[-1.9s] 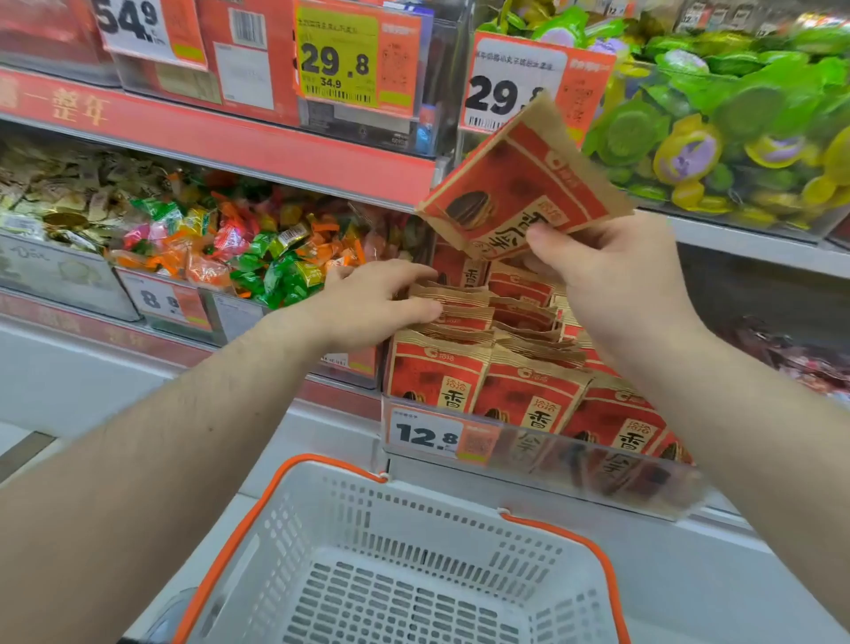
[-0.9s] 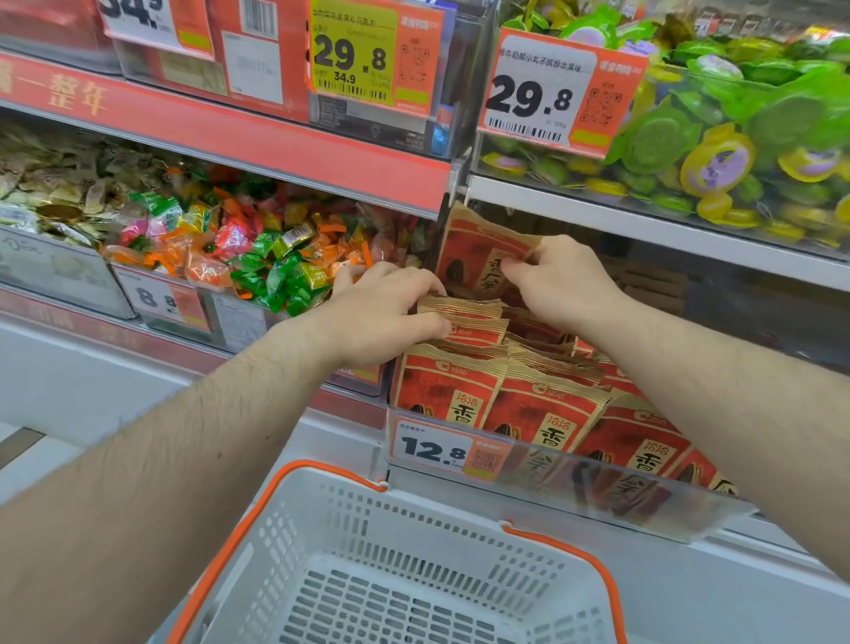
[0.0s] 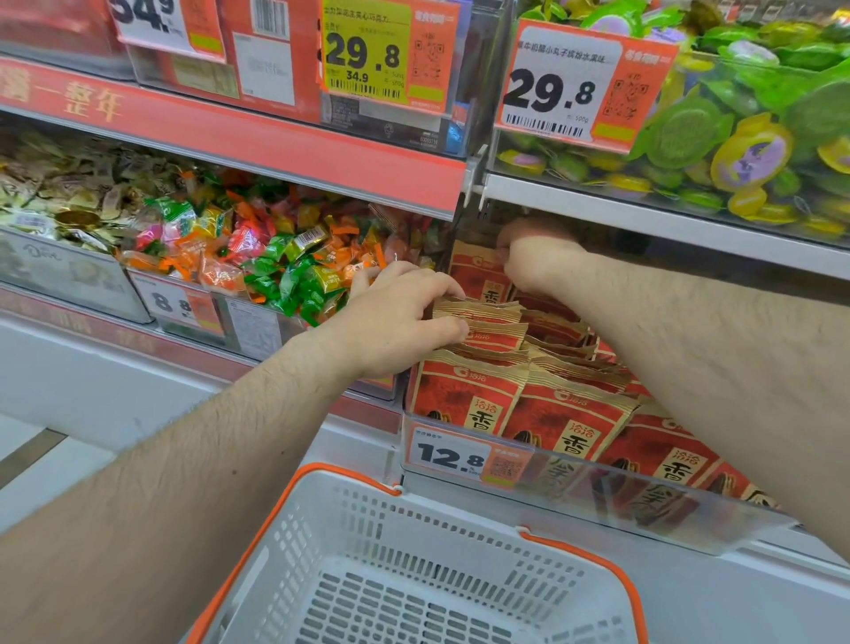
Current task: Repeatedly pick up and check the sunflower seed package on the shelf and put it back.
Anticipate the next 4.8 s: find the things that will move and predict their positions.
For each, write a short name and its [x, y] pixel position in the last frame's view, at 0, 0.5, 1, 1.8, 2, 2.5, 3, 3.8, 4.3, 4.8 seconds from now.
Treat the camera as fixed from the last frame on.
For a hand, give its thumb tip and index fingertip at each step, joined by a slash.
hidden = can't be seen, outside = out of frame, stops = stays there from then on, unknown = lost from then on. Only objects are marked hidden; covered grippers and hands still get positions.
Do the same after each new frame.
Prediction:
red and tan sunflower seed packet: hidden hidden hidden [456, 214] [360, 238] [337, 368] [337, 379] [351, 455] [369, 517] [362, 463]
left hand: [466, 318]/[471, 297] [468, 316]/[474, 293] [471, 317]/[475, 297] [454, 204]/[473, 165] [355, 187]/[366, 164] [329, 306]/[348, 301] [333, 318]/[351, 314] [317, 343]/[350, 350] [333, 420]/[369, 442] [322, 393]/[353, 417]
right hand: [511, 255]/[507, 257] [467, 278]/[491, 276] [494, 280]/[482, 287] [495, 190]/[465, 153] [515, 218]/[505, 206] [456, 315]/[453, 276] [454, 317]/[454, 296] [363, 359]/[375, 377] [418, 400]/[394, 433] [391, 434]/[387, 460]

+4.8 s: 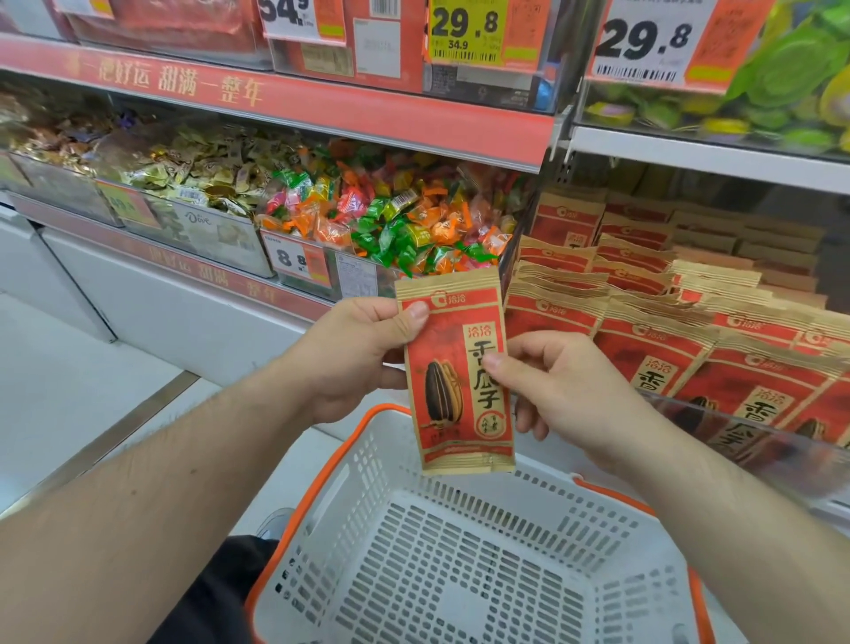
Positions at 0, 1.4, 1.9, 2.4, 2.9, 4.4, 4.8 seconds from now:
red and tan sunflower seed packet: [457, 373] [432, 334] [450, 389] [454, 400] [434, 361] [457, 395] [444, 399]
left hand: [428, 311]/[448, 338] [471, 340]/[455, 328] [480, 397]/[473, 352] [466, 361]/[475, 365] [432, 321]/[439, 336] [477, 369]/[475, 345] [445, 335]/[463, 337]
right hand: [481, 352]/[477, 374] [447, 406]/[457, 396] [472, 341]/[472, 368] [472, 339]/[463, 369] [448, 426]/[476, 454] [437, 394]/[448, 378] [445, 377]/[460, 314]

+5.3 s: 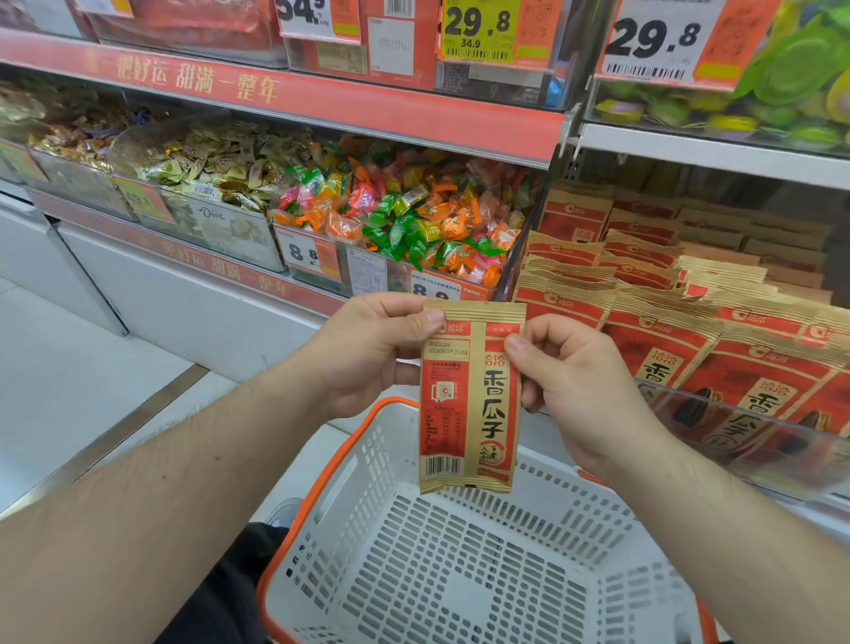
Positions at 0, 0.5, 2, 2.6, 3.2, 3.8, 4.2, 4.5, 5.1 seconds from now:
red and tan sunflower seed packet: [469, 397] [463, 382] [465, 336] [463, 404] [467, 422] [441, 364] [444, 372] [442, 387] [479, 375]
left hand: [441, 319]/[463, 319] [433, 301]/[456, 307] [459, 350]/[456, 324] [477, 396]/[488, 358] [486, 369]/[491, 406] [436, 315]/[444, 341] [437, 320]/[443, 349] [440, 347]/[467, 345] [452, 354]/[467, 350]
right hand: [505, 339]/[508, 356] [480, 365]/[471, 363] [466, 391]/[490, 399] [480, 358]/[484, 381] [478, 354]/[481, 381] [460, 432]/[477, 463] [462, 439]/[473, 468] [459, 415]/[478, 399] [462, 388]/[478, 362]

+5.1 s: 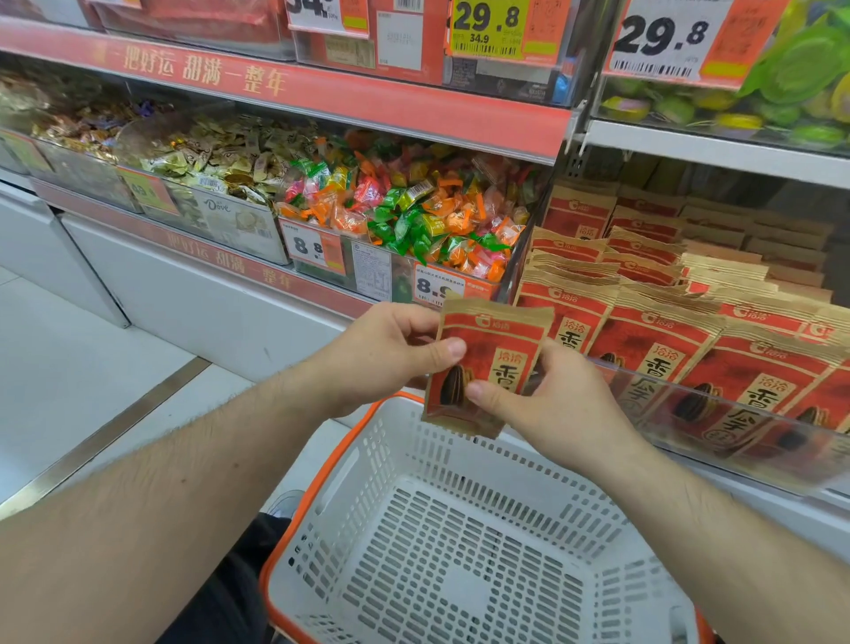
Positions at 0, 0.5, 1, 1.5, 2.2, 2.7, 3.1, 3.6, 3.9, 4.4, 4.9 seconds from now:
red and tan sunflower seed packet: [483, 368] [482, 363] [480, 348] [454, 350] [472, 350] [550, 314] [701, 214] [688, 160] [621, 194] [616, 205] [578, 220]
left hand: [457, 347]/[472, 343] [453, 377]/[476, 345] [457, 358]/[465, 341] [434, 325]/[454, 344] [451, 366]/[459, 330] [506, 261]/[508, 277] [528, 233]/[531, 236] [585, 259]/[584, 262] [580, 267]/[577, 268] [586, 277]/[567, 278] [600, 280]/[556, 285]
right hand: [466, 380]/[483, 355] [479, 378]/[474, 355] [500, 336]/[495, 328] [489, 352]/[492, 365] [477, 379]/[473, 359] [573, 318]/[554, 330] [713, 251]/[671, 241] [690, 196]/[680, 190] [632, 207]/[621, 206] [638, 210]/[633, 228] [593, 208]/[591, 199]

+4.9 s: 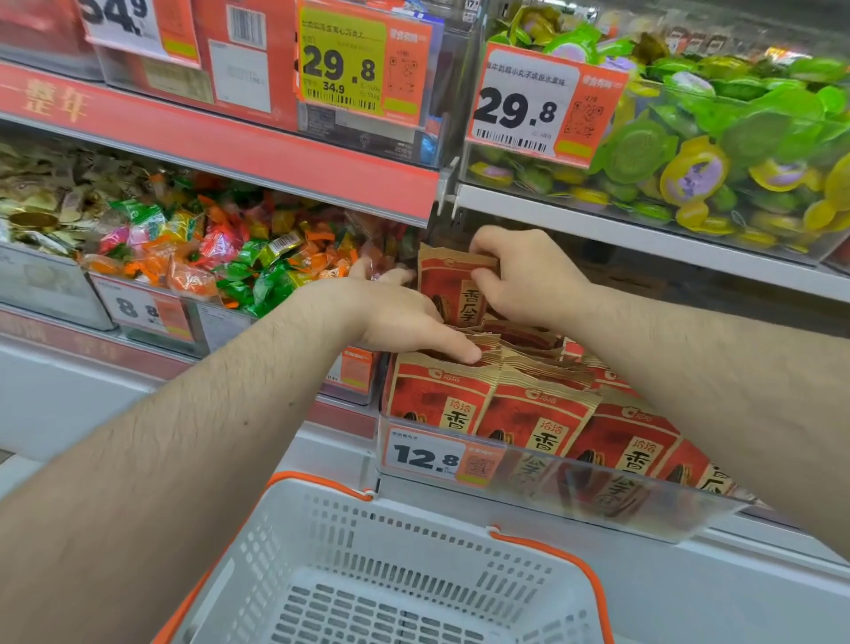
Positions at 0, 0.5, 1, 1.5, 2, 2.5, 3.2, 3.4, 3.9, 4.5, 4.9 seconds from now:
red and tan sunflower seed packet: hidden hidden [440, 313] [371, 247] [328, 415] [344, 499] [352, 498] [337, 461] [349, 433] [350, 421] [331, 496]
left hand: [482, 353]/[442, 347] [488, 335]/[428, 348] [376, 291]/[400, 299] [239, 232]/[281, 213] [241, 335]/[280, 321] [298, 407]/[321, 406] [321, 428]/[345, 423] [294, 396]/[320, 396] [315, 437]/[346, 412] [331, 462]/[343, 410] [352, 509]/[360, 462]
right hand: [472, 269]/[469, 258] [484, 278]/[480, 278] [429, 311]/[455, 285] [405, 314]/[434, 289] [349, 293]/[348, 303] [375, 386]/[366, 434] [399, 387]/[380, 426] [372, 433]/[363, 471] [377, 445]/[374, 476] [361, 493]/[366, 483] [368, 462]/[370, 470]

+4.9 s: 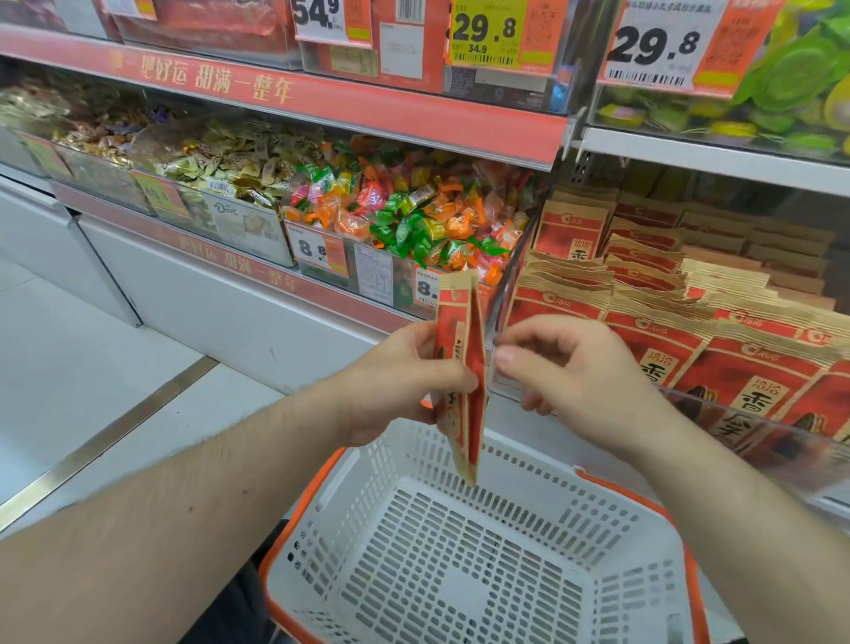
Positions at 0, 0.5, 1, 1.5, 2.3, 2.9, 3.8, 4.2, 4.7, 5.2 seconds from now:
red and tan sunflower seed packet: [460, 374] [467, 398] [463, 393] [447, 365] [442, 362] [470, 367] [474, 353] [471, 358] [466, 364] [465, 395]
left hand: [476, 383]/[482, 356] [482, 376]/[498, 357] [469, 363]/[486, 364] [441, 334]/[455, 326] [434, 352]/[484, 325] [445, 318]/[466, 324] [447, 372]/[467, 346] [453, 336]/[475, 348] [453, 345]/[456, 345] [485, 416]/[482, 367]
right hand: [490, 351]/[491, 357] [482, 361]/[491, 380] [480, 354]/[484, 384] [461, 418]/[471, 457] [466, 383]/[471, 367] [485, 358]/[486, 344] [512, 341]/[500, 349] [489, 373]/[474, 382] [470, 391]/[478, 385] [488, 353]/[487, 372]

